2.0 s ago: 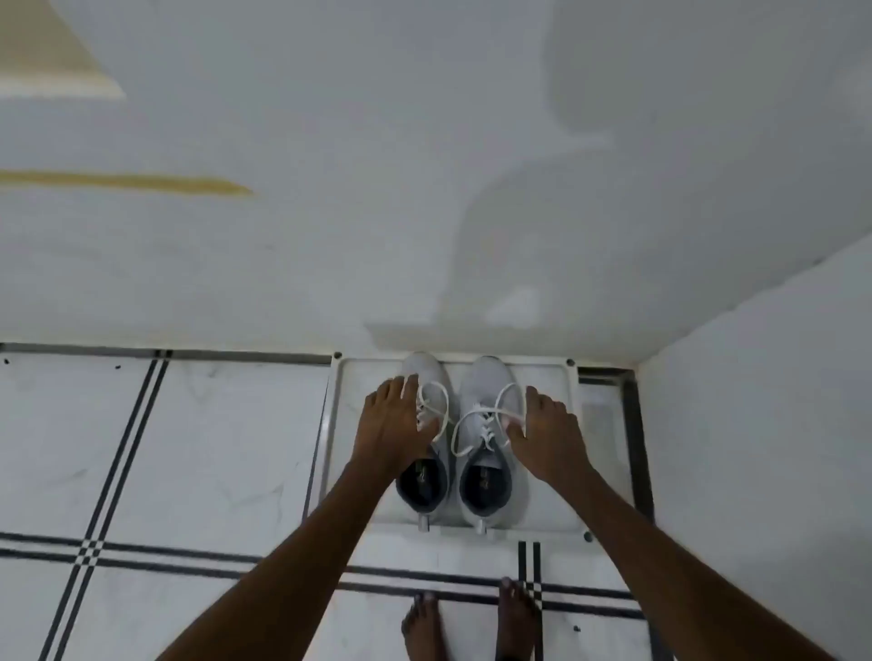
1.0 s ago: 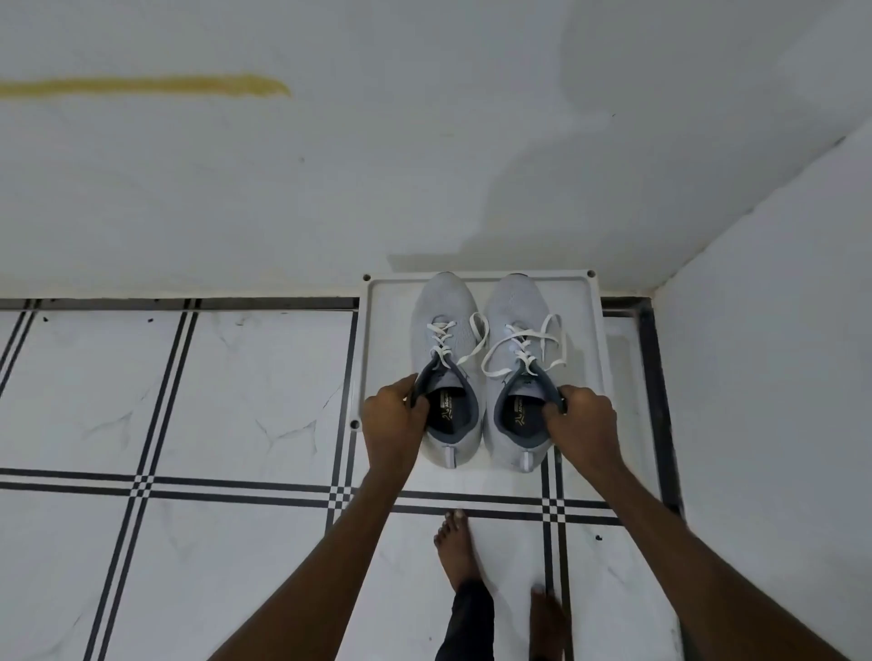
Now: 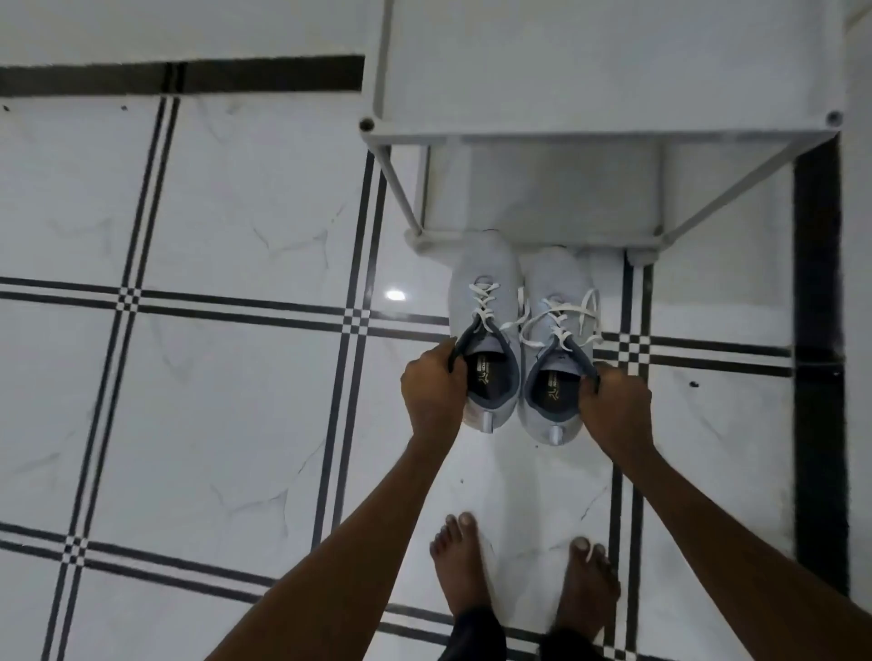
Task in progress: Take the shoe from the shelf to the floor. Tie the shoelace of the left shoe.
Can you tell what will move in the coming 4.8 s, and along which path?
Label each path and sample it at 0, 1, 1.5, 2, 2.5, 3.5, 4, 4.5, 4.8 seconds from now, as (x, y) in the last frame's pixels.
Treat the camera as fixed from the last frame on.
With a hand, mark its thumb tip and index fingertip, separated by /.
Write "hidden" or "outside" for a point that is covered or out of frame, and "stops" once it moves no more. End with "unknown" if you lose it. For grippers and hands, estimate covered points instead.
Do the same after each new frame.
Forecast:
gray sneaker with white laces: (486, 331) (425, 337) (430, 343) (426, 345) (429, 343) (422, 350) (425, 342) (424, 342) (427, 348)
gray sneaker with white laces: (556, 346) (499, 354) stops
left hand: (451, 357)/(460, 349) (415, 350)/(414, 349) (385, 352)/(397, 359) (392, 342)/(392, 348) (409, 325)/(412, 337) (407, 316)/(404, 317) (383, 339)/(385, 344) (419, 337)/(415, 334) (385, 358)/(401, 357)
right hand: (594, 378)/(596, 395) (448, 341)/(439, 337) (481, 338)/(471, 337) (457, 332)/(451, 336) (457, 319)/(448, 318) (418, 311)/(407, 319) (492, 298)/(499, 305) (441, 330)/(439, 331) (474, 346)/(463, 340)

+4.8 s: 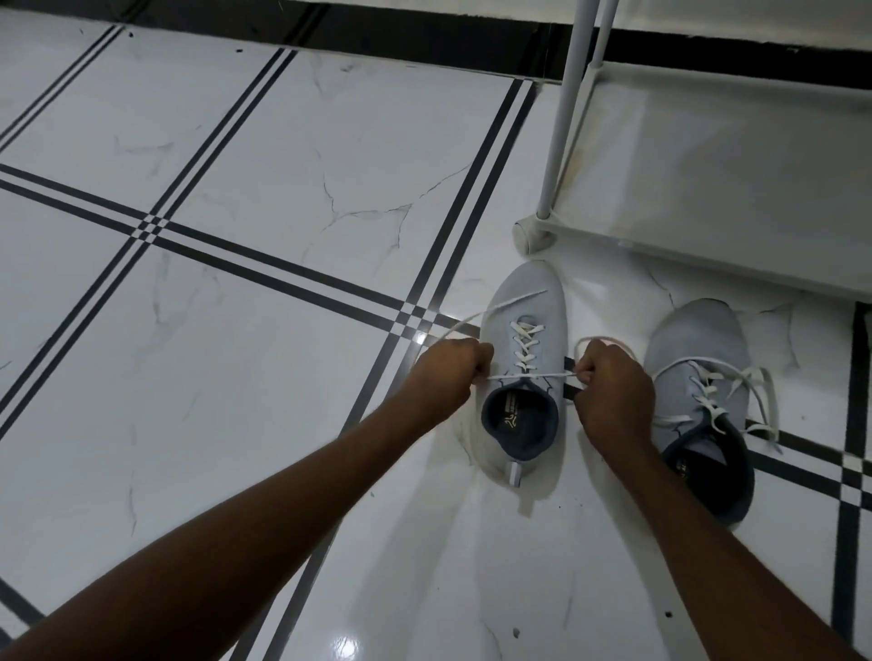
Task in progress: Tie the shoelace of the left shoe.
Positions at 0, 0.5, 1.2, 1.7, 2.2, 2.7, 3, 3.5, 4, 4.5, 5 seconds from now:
gray sneaker with white laces: (523, 373) (526, 377) (522, 383) (525, 383) (530, 383) (528, 381) (527, 381) (534, 385) (537, 392) (533, 386) (530, 383)
left hand: (448, 374)/(475, 377) (466, 379)/(464, 389) (514, 329)/(526, 336) (519, 345)/(532, 352) (527, 342)/(541, 350) (511, 347)/(523, 343) (516, 350)/(517, 354) (523, 356)/(531, 354) (536, 370)/(538, 363) (499, 375)/(504, 380) (503, 350)/(510, 360)
right hand: (596, 396)/(583, 379) (598, 386)/(591, 387) (533, 339)/(527, 335) (543, 345)/(526, 330) (542, 357)/(536, 351) (532, 362)/(532, 355) (525, 367)/(530, 354) (532, 373)/(535, 359) (558, 358)/(543, 356) (585, 360)/(583, 358) (560, 361)/(568, 346)

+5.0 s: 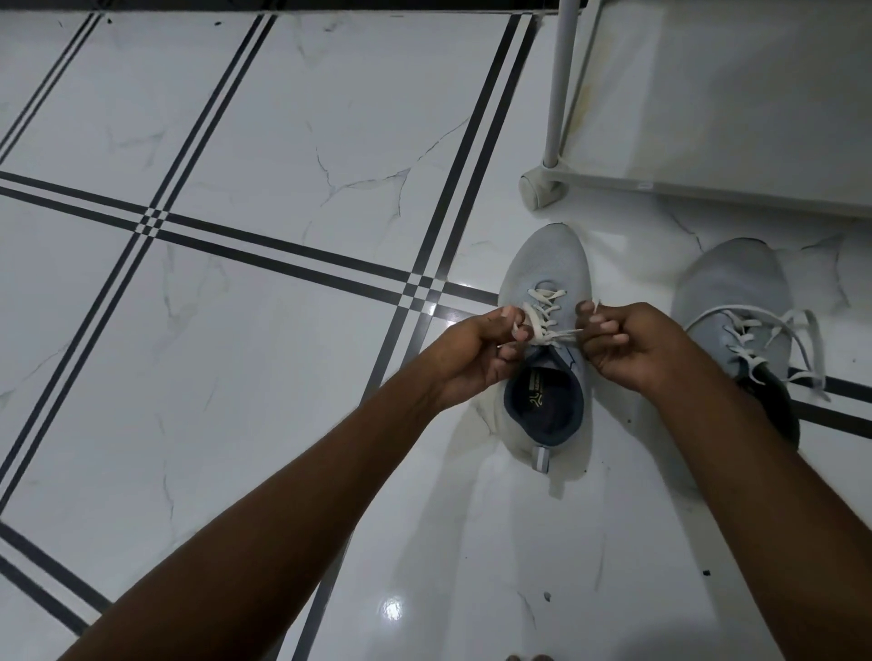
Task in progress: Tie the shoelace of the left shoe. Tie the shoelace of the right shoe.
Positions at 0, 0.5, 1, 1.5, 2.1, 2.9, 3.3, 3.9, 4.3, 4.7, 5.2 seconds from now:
gray sneaker with white laces: (545, 348) (533, 344) (531, 356) (565, 356) stops
gray sneaker with white laces: (738, 354) (738, 354) (738, 354) (738, 354) (743, 382) (765, 388) (784, 386) (762, 385) (735, 369) (742, 373) (732, 376)
left hand: (516, 314)/(522, 324) (514, 330)/(513, 337) (500, 337)/(503, 340) (673, 305)/(690, 311) (661, 362)/(668, 363) (777, 301)/(775, 314) (856, 287)/(846, 324) (746, 278)/(770, 276) (681, 348)/(650, 319) (722, 365)/(725, 360) (661, 373)/(662, 371)
right hand: (578, 322)/(586, 305) (578, 325)/(577, 313) (573, 330)/(559, 336) (753, 323)/(738, 330) (850, 417)/(849, 418) outside/(847, 282) (827, 271)/(802, 289) (832, 296)/(829, 295) (837, 383)/(827, 356) (774, 377)/(773, 370) (800, 397)/(809, 401)

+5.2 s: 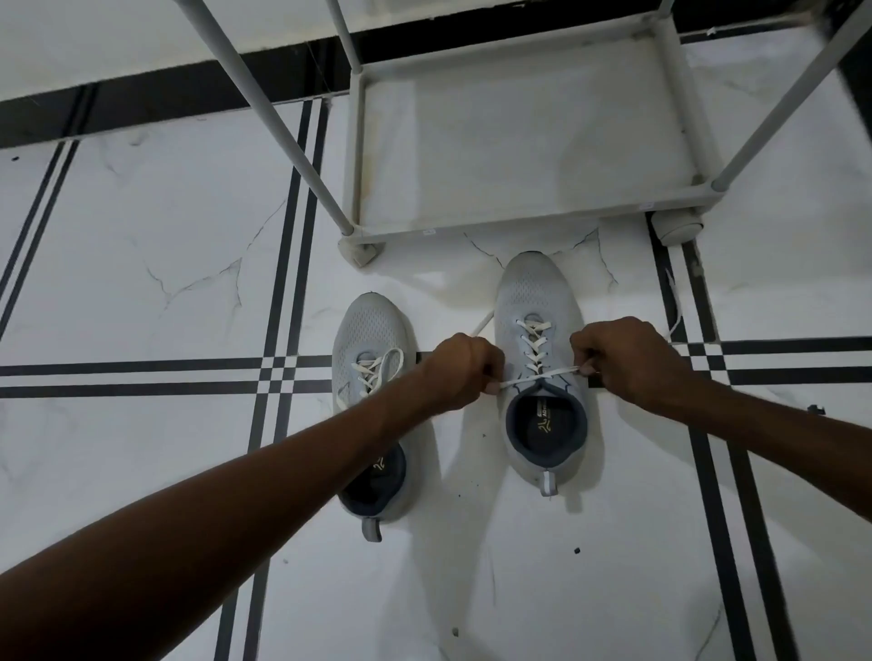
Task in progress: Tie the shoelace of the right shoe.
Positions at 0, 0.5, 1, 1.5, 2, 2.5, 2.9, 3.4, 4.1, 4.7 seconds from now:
gray sneaker with white laces: (541, 371) (547, 370) (540, 363) (538, 364) (532, 361) (535, 359) (533, 370) (534, 370) (532, 375) (515, 374)
left hand: (485, 387)/(487, 384) (492, 336)/(496, 338) (529, 332)/(543, 310) (538, 337)/(544, 346) (519, 353)/(520, 353) (484, 377)/(474, 374) (492, 336)/(499, 343) (514, 354)/(529, 365) (489, 397)/(501, 402) (384, 473)/(355, 418)
right hand: (592, 372)/(593, 375) (584, 349)/(579, 358) (556, 331)/(535, 313) (539, 339)/(532, 318) (550, 337)/(541, 340) (590, 340)/(584, 336) (571, 323)/(564, 320) (562, 305)/(556, 320) (554, 310)/(546, 337) (520, 418)/(540, 362)

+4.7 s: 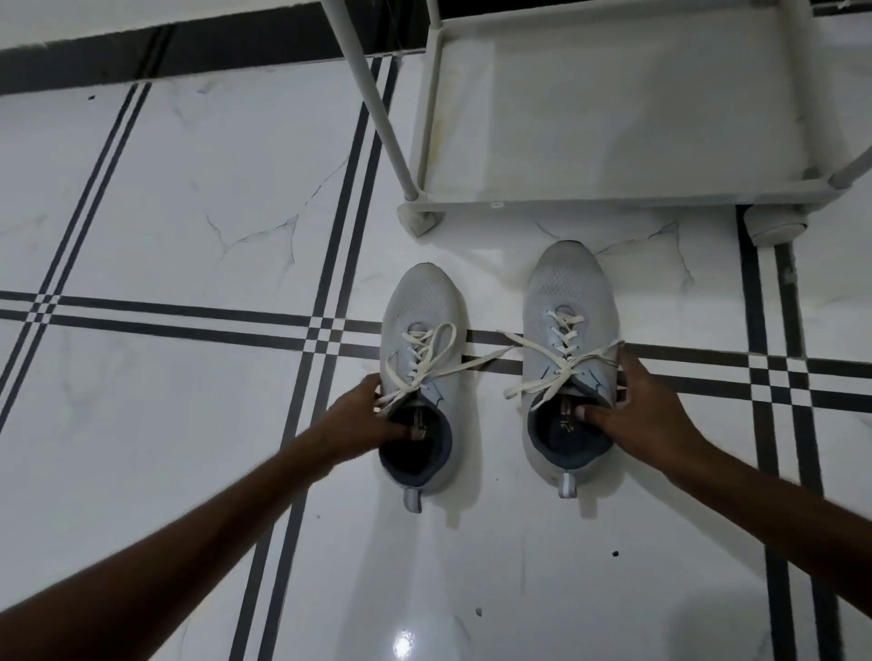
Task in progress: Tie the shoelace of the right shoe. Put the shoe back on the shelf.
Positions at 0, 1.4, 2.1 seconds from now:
gray sneaker with white laces: (570, 365) hidden outside

